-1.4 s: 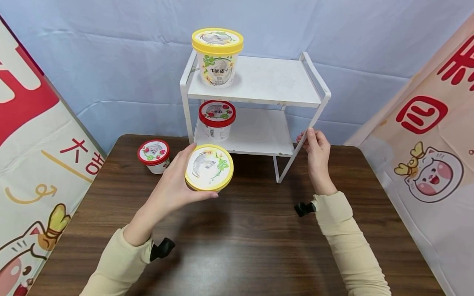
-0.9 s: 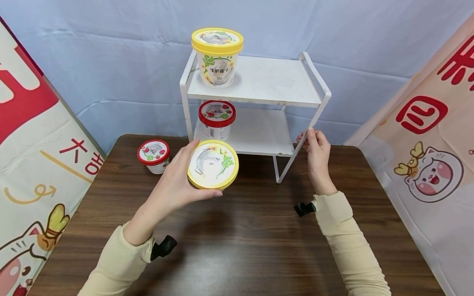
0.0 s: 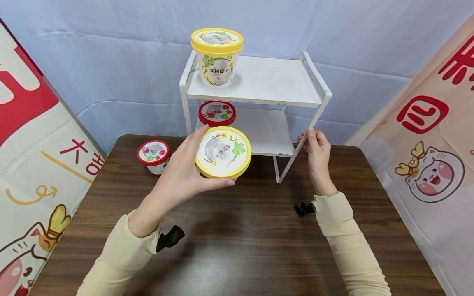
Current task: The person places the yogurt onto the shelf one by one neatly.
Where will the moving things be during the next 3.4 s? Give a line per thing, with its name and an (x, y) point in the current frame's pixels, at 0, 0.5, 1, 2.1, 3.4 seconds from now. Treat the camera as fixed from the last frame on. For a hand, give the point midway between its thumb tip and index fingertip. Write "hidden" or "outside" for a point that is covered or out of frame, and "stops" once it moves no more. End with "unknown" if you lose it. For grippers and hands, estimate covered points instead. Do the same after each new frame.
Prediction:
yogurt cup with yellow lid: (224, 155) (229, 149) (235, 140) (255, 104) (275, 70)
left hand: (227, 153) (232, 147) (238, 137) (258, 97) (275, 57)

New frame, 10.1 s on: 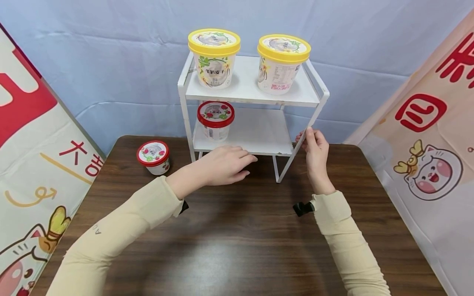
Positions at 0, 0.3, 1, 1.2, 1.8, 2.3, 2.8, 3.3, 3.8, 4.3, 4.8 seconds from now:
left hand: (258, 166) (252, 170) (238, 174) (234, 175) (219, 177) (205, 176) (193, 172) (181, 167) (173, 161) (164, 151) (155, 145)

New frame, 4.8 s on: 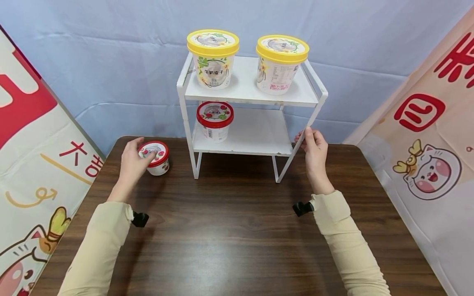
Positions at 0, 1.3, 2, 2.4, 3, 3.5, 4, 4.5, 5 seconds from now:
left hand: (155, 145) (152, 153) (155, 155) (155, 155) (155, 152) (155, 151) (156, 152) (156, 153) (158, 157)

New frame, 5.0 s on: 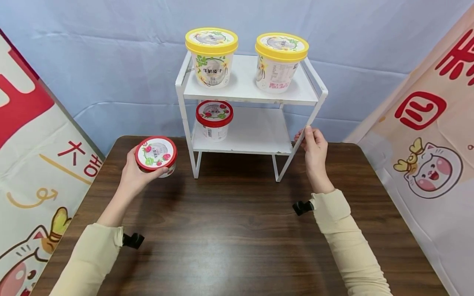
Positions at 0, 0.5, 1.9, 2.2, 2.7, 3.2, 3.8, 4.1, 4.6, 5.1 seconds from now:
yogurt cup with red lid: (157, 157) (161, 161) (185, 169) (190, 169) (203, 164) (213, 162) (222, 156) (226, 152) (233, 145) (241, 139)
left hand: (158, 156) (160, 159) (185, 166) (190, 166) (204, 162) (214, 159) (224, 154) (228, 150) (235, 142) (242, 135)

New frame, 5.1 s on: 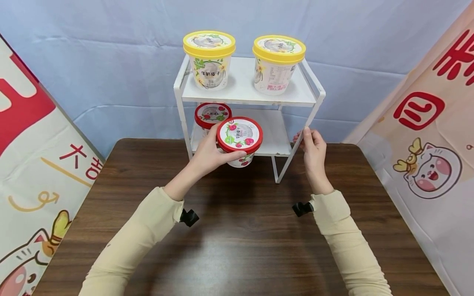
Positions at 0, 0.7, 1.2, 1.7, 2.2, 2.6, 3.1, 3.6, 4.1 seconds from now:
yogurt cup with red lid: (240, 141) (249, 136) (256, 132) (261, 128) (262, 124) stops
left hand: (240, 137) (251, 132) (258, 129) (264, 123) (265, 118) (268, 117) (266, 116) (264, 118) (264, 131)

